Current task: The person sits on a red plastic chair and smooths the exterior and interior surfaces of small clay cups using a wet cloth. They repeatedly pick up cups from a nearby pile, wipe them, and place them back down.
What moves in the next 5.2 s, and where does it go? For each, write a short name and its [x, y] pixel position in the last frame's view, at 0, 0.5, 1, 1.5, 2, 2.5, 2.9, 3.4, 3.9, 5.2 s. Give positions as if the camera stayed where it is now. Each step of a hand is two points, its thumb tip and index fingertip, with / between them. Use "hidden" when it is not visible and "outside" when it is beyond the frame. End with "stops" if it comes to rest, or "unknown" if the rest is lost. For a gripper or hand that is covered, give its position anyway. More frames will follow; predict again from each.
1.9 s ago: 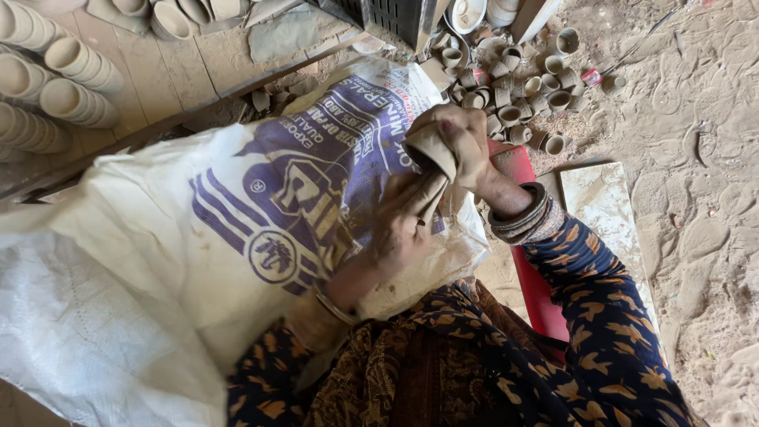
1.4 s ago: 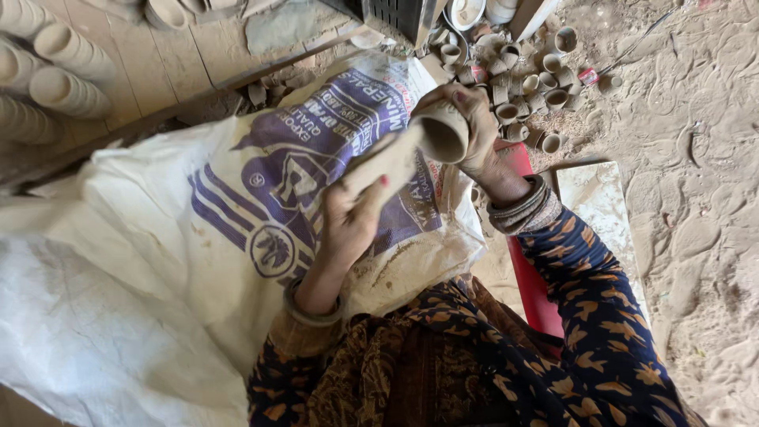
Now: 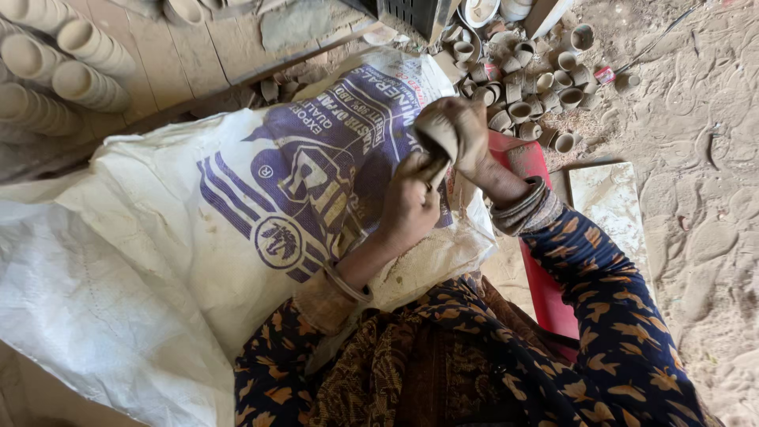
small clay cup: [436, 136] [433, 133] [425, 114] [456, 132] [438, 145] [426, 146] [431, 145] [442, 134] [425, 130] [411, 169]
folded beige wiping cloth: [434, 173] [429, 167] [350, 166] [367, 172] [400, 159] [399, 161] [432, 187] [396, 179] [355, 171] [390, 185]
left hand: [441, 181]/[442, 170] [433, 167]/[428, 149] [346, 172]/[334, 163] [370, 172]/[370, 152] [416, 176]/[409, 155] [420, 163]/[415, 151] [430, 190]/[432, 170] [392, 200]/[400, 185] [355, 172]/[357, 155] [417, 189]/[419, 168]
right hand: [434, 125]/[438, 103] [417, 132]/[424, 116] [456, 89]/[417, 96] [456, 86]/[427, 135] [435, 118]/[410, 129] [425, 137]/[416, 128] [420, 143]/[420, 131] [442, 118]/[424, 121] [444, 93]/[419, 109] [410, 138]/[391, 130]

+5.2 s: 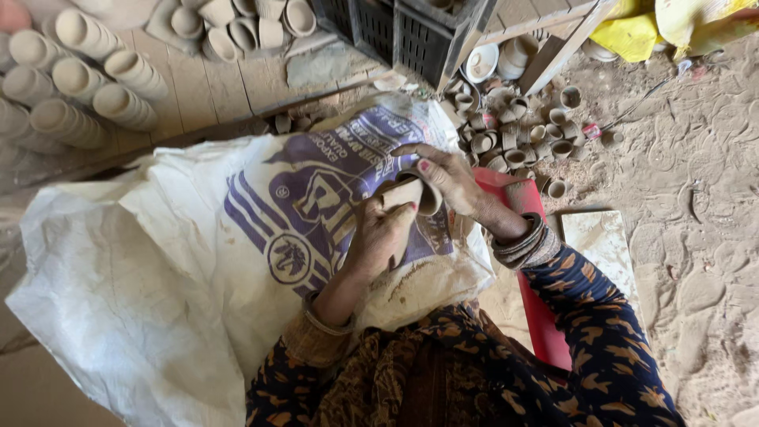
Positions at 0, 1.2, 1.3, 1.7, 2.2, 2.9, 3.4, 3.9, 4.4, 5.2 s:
small clay cup: [421, 191] [426, 175] [426, 184] [430, 185] [432, 174] [453, 142] stops
folded beige wiping cloth: [401, 204] [399, 184] [403, 182] [426, 210] [422, 224] [355, 201] stops
left hand: [426, 209]/[428, 190] [408, 195]/[405, 179] [419, 199]/[416, 182] [432, 216]/[435, 205] [430, 222]/[436, 210] [343, 190]/[351, 172] [351, 192]/[355, 175] stops
right hand: [423, 162]/[404, 155] [434, 142]/[418, 155] [429, 147]/[413, 160] [431, 159]/[413, 170] [445, 149]/[422, 163] [474, 114]/[453, 118] stops

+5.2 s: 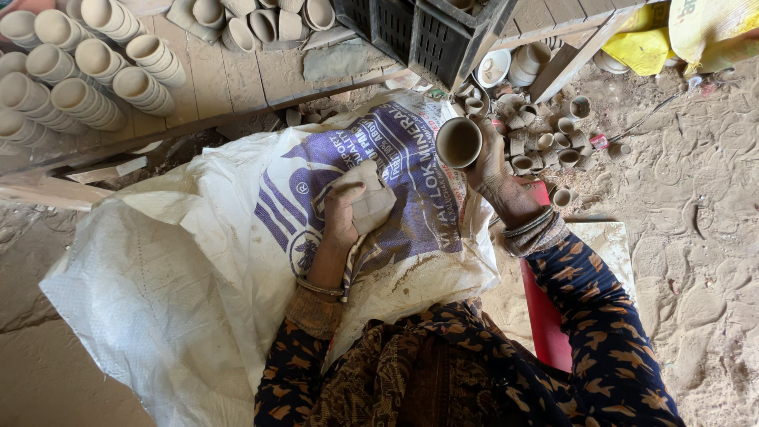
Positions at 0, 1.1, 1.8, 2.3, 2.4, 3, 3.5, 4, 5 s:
small clay cup: [459, 142] [454, 157] [479, 158] [480, 165] [480, 159] [444, 130] [460, 129] [465, 156] [448, 111]
right hand: [485, 117]/[465, 120] [484, 128]/[450, 135] [481, 120]/[448, 157] [477, 128]/[442, 158] [488, 124]/[445, 155] [479, 107]/[434, 124] [483, 105]/[437, 131] [483, 111]/[444, 145] [477, 113]/[439, 111]

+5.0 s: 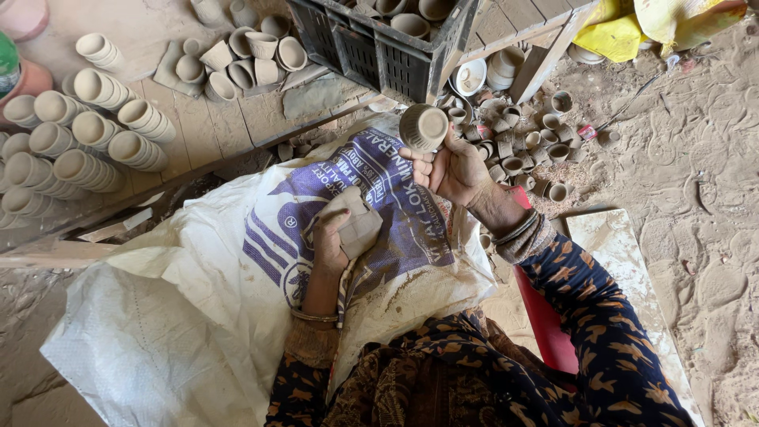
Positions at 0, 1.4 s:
small clay cup: [423, 127] [397, 184]
folded beige wiping cloth: [355, 222] [372, 209]
left hand: [346, 211]/[355, 195] [353, 197]/[366, 173]
right hand: [451, 125]/[415, 127] [409, 222]/[410, 166]

